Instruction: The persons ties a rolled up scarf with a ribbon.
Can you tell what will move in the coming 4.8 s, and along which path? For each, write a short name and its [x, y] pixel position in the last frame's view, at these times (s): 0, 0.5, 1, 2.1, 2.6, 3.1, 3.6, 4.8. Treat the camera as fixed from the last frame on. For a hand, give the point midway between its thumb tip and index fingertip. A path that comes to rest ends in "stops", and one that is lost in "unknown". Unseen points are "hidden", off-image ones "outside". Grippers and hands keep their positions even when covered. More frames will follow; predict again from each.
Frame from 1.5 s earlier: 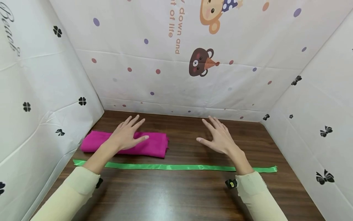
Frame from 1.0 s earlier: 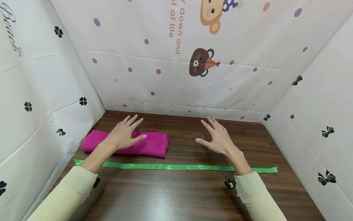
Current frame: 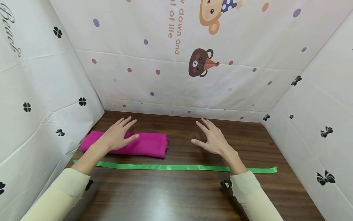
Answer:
right hand: [196, 132] [194, 131] [191, 131] [183, 132] [178, 133] [174, 133] [167, 134] [161, 141]

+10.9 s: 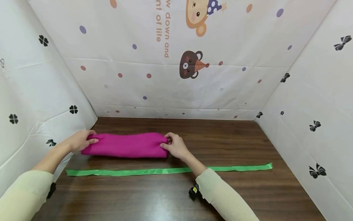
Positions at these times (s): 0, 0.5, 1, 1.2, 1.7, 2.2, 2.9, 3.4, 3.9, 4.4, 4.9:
rolled magenta scarf: [126, 145] [135, 143] [142, 141] [145, 141] [152, 142] [162, 142] [172, 142] [174, 144] stops
left hand: [96, 139] [105, 137] [112, 138] [115, 137] [122, 139] [133, 138] [142, 139] [145, 141] [145, 145] stops
right hand: [162, 144] [171, 140] [179, 138] [182, 138] [189, 137] [198, 137] [207, 137] [209, 138] [209, 139] [209, 137] [210, 132]

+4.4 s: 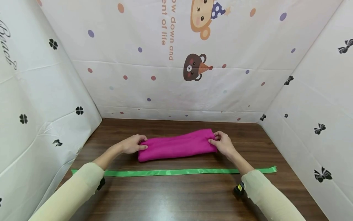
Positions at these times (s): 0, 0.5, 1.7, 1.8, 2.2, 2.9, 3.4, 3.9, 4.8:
rolled magenta scarf: [178, 146] [178, 145] [182, 144] [182, 145] [183, 145] [184, 147] [184, 148] [184, 149] [187, 152]
left hand: [148, 147] [149, 147] [156, 155] [156, 156] [157, 157] [158, 162] [161, 168] [162, 170] [169, 177]
right hand: [213, 139] [213, 134] [213, 126] [213, 125] [212, 123] [210, 122] [208, 120] [206, 120] [204, 120]

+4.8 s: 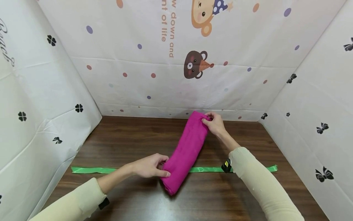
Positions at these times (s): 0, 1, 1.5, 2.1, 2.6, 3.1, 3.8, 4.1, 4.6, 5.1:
rolled magenta scarf: [187, 151] [192, 159] [190, 163] [189, 167] [188, 168] [189, 168] [190, 168] [190, 168] [189, 169] [188, 170]
left hand: [169, 176] [180, 190] [184, 195] [183, 198] [182, 199] [179, 191] [182, 189] [184, 189] [185, 192] [182, 195]
right hand: [205, 118] [198, 121] [194, 124] [191, 127] [192, 130] [198, 131] [195, 132] [194, 129] [191, 130] [190, 132]

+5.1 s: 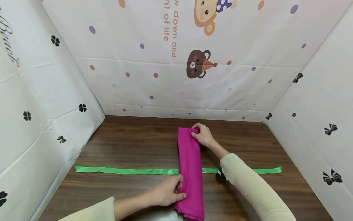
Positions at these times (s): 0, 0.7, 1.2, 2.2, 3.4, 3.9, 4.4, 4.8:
left hand: [185, 196] [178, 187] [176, 180] [172, 172] [166, 168] [162, 167] [157, 166] [149, 167]
right hand: [193, 132] [194, 130] [194, 131] [197, 135] [204, 141] [206, 143] [210, 146] [213, 148]

